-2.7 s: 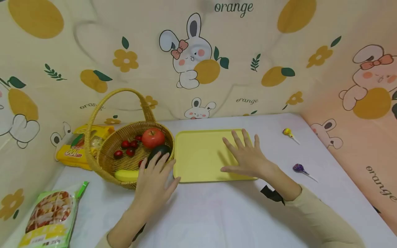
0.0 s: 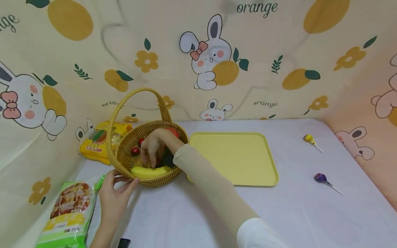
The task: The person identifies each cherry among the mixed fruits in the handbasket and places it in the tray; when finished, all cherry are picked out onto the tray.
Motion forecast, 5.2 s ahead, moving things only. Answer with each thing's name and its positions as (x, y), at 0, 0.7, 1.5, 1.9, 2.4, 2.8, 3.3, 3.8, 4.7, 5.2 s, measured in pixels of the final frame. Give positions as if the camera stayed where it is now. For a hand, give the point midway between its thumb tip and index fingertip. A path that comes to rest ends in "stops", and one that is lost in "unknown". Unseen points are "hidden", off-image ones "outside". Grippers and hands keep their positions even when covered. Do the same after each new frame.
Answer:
red cherry: hidden (150, 162) (196, 134) stops
red cherry: (135, 152) (135, 152) (135, 152) (135, 152) (135, 152) (135, 152) (134, 157) (132, 163) (131, 154) (196, 122)
right hand: (152, 165) (152, 162) (199, 136) (199, 138) (194, 128) (139, 134) (130, 152) (134, 163) (135, 156) (195, 124)

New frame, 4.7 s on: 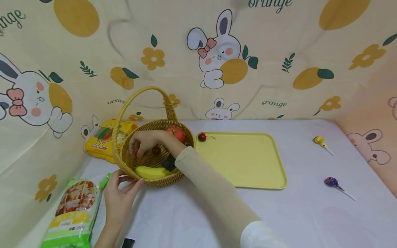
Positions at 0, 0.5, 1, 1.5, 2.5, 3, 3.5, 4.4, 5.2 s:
red cherry: (136, 153) (203, 121) (219, 133) (219, 136) stops
red cherry: (156, 150) (156, 150) (156, 150) (156, 150) hidden hidden hidden (201, 127) (241, 135)
right hand: (140, 155) (201, 124) (221, 134) (220, 136) (149, 152) (151, 160) (154, 165) (197, 128) (242, 137)

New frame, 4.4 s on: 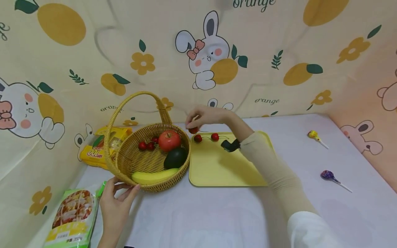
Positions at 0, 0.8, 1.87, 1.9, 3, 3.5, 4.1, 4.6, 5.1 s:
red cherry: (194, 129) (235, 134) stops
right hand: (191, 130) (237, 136) (238, 134) (238, 134) (142, 135) (130, 149) (143, 169) (151, 172) (145, 158)

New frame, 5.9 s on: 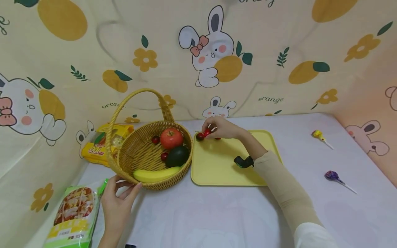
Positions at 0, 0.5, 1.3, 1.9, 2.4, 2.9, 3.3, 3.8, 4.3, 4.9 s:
red cherry: (207, 133) (202, 147) stops
red cherry: (164, 156) (164, 156) (164, 156) (164, 156) hidden hidden hidden (163, 149) (215, 139) (220, 146)
right hand: (207, 135) (204, 148) (189, 133) (139, 161) (147, 168) (159, 169) (161, 169) (164, 152) (216, 141) (222, 149)

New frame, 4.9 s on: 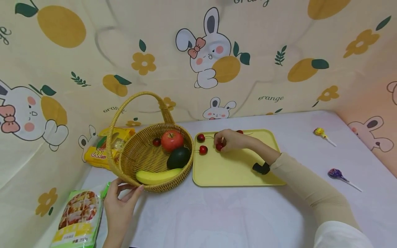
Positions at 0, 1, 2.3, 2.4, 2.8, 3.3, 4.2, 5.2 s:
red cherry: (157, 142) (157, 142) hidden hidden hidden (151, 143) (224, 134) (238, 145)
right hand: (223, 149) (157, 133) (147, 165) (147, 167) (153, 172) (150, 146) (224, 137) (241, 147)

